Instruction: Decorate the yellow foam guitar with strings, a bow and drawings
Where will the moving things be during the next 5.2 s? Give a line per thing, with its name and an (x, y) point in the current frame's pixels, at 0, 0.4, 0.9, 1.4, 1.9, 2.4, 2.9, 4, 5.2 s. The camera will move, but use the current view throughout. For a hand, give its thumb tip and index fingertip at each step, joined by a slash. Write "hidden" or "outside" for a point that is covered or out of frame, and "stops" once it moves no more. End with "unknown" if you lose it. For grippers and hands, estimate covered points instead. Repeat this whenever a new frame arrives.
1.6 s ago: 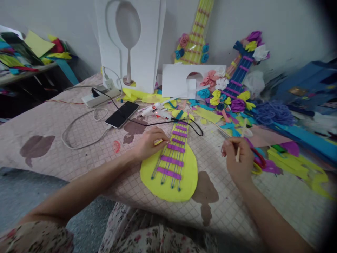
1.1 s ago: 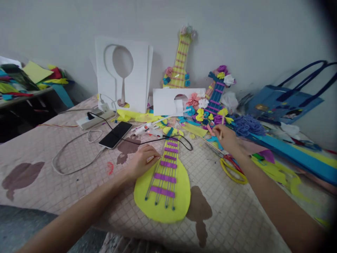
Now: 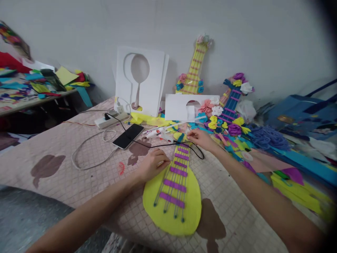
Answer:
white hot glue gun: (156, 132) (157, 133) (185, 105) (197, 101) (204, 97) (193, 99) (173, 105) (190, 104) (201, 114)
black smartphone: (128, 136) (128, 136) (128, 136) (128, 136) (128, 136) (128, 136) (130, 133) (119, 136) (119, 135)
crumpled yellow crepe paper: (147, 120) (147, 120) (147, 120) (152, 120) (156, 115) (149, 115) stops
left hand: (170, 162)/(170, 165) (171, 165)/(172, 167) (154, 149)/(158, 143) (148, 120)/(147, 116) (154, 105)/(152, 101) (144, 133)/(150, 128) (129, 144)/(125, 132) (115, 147)/(110, 130) (169, 123)/(173, 122)
right hand: (187, 137)/(187, 139) (163, 140)/(166, 138) (187, 116)/(192, 117) (195, 114)/(201, 117) (201, 109)/(206, 114) (191, 112)/(199, 116) (174, 117)/(182, 120) (190, 115)/(195, 114) (198, 124)/(202, 127)

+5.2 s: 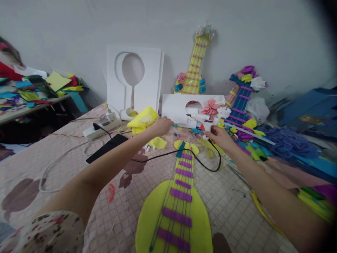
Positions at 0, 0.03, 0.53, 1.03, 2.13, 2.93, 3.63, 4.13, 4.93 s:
white hot glue gun: (205, 121) (205, 120) (209, 117) (227, 115) (222, 114) (187, 129) (186, 131) stops
white paper sheet: (192, 112) (192, 112) (192, 112) (192, 112) (192, 112) (192, 112) (192, 112) (192, 112) (200, 106)
left hand: (168, 130)/(173, 128) (172, 129)/(175, 127) (188, 131)/(185, 129) (209, 139)/(207, 138) (203, 138)/(202, 136) (169, 143)/(169, 144) (162, 142)/(163, 144) (158, 143)/(159, 145) (164, 126)/(166, 122)
right hand: (203, 132)/(207, 134) (203, 132)/(206, 133) (207, 129)/(210, 132) (219, 123)/(221, 126) (215, 125)/(215, 127) (190, 137)/(193, 138) (193, 140)/(192, 134) (208, 127)/(205, 130) (204, 112)/(205, 113)

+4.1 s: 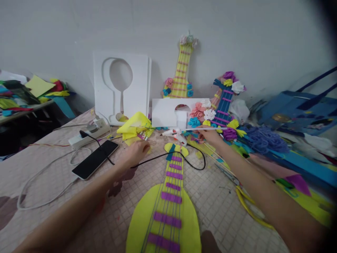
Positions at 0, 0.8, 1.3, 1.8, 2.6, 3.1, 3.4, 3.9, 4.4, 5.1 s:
white paper sheet: (181, 119) (187, 110) (241, 95) (244, 187) (234, 222) (241, 212) (237, 215) (258, 229) (240, 202) (233, 199)
yellow and red scissors bunch: (250, 204) (250, 204) (250, 204) (250, 204) (280, 190) (287, 187) (289, 183) stops
flat yellow paper strip: hidden hidden hidden (208, 151) (208, 151) (208, 151) (208, 151) (208, 151) (208, 151) (217, 142)
left hand: (148, 148)/(150, 150) (155, 130)/(156, 126) (158, 126)/(158, 127) (190, 180)/(189, 171) (210, 207)/(199, 181) (221, 197)/(210, 173) (211, 194)/(211, 177) (232, 231)/(238, 210) (225, 213)/(228, 197) (183, 182)/(188, 176)
right hand: (196, 129)/(194, 132) (192, 115)/(193, 116) (255, 110)/(257, 113) (284, 198)/(280, 201) unknown

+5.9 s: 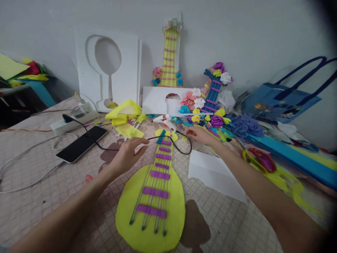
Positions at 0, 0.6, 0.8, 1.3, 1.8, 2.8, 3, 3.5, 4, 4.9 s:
left hand: (146, 147)/(149, 145) (146, 147)/(149, 145) (146, 147)/(149, 146) (146, 147)/(149, 146) (146, 147)/(149, 146) (181, 149)/(182, 143) (206, 145)/(197, 146) (183, 139)/(180, 141) (158, 135)/(154, 138) (130, 136)/(127, 140)
right hand: (188, 136)/(186, 136) (188, 125)/(187, 124) (182, 128)/(183, 125) (186, 131)/(187, 131) (184, 136)/(182, 134) (203, 142)/(205, 140) (204, 144)/(205, 142) (217, 136)/(212, 134) (182, 140)/(180, 140) (182, 138)/(179, 138)

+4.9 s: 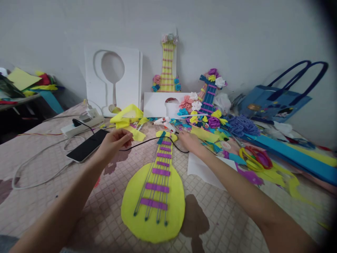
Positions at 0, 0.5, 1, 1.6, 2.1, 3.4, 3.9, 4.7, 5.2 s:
flat yellow paper strip: (204, 134) (204, 134) (204, 134) (204, 134) (204, 134) (206, 134) (221, 130) (211, 150) (214, 156)
small yellow paper petal: hidden hidden (197, 185) (197, 185) (196, 183) (198, 160) stops
small purple paper petal: hidden hidden hidden (209, 138) (202, 165) stops
left hand: (134, 136)/(131, 139) (166, 140)/(162, 142) (181, 142)/(184, 140) (181, 144)/(183, 141) (194, 183)/(196, 182) (175, 149)/(175, 151) (176, 153)/(175, 155) (149, 149)/(147, 152) (154, 147)/(154, 146)
right hand: (181, 138)/(179, 139) (216, 157)/(210, 154) (190, 130)/(189, 129) (210, 139)/(210, 142) (216, 162)/(214, 164) (213, 138)/(215, 134) (232, 136)/(232, 133) (209, 155)/(208, 156) (177, 198)/(180, 195)

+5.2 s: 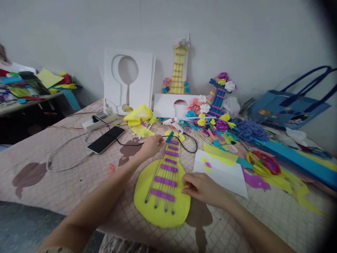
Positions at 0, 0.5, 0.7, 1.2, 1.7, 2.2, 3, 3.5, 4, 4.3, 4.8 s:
white hot glue gun: (173, 124) (173, 124) (173, 124) (173, 124) (173, 124) (173, 124) (174, 121) (186, 114) (191, 113) stops
short teal paper strip: (170, 137) (170, 137) (170, 137) (168, 139) (168, 141) hidden hidden (167, 142) (167, 142) (168, 141) (159, 120)
left hand: (163, 144)/(163, 144) (162, 141)/(162, 146) (157, 141)/(155, 147) (163, 146)/(165, 146) (166, 143)/(167, 144) (176, 138)/(177, 136) (176, 137)/(174, 137) (159, 119)/(160, 123) (175, 137)/(167, 137) (173, 138)/(167, 138) (162, 126)/(160, 124)
right hand: (183, 192)/(186, 189) (187, 185)/(187, 187) (190, 167)/(189, 170) (180, 140)/(179, 140) (178, 134)/(180, 135) (179, 133)/(183, 135) (177, 128)/(179, 127) (187, 122)/(188, 119) (190, 121)/(192, 119) (191, 122)/(192, 121) (190, 122)/(193, 122)

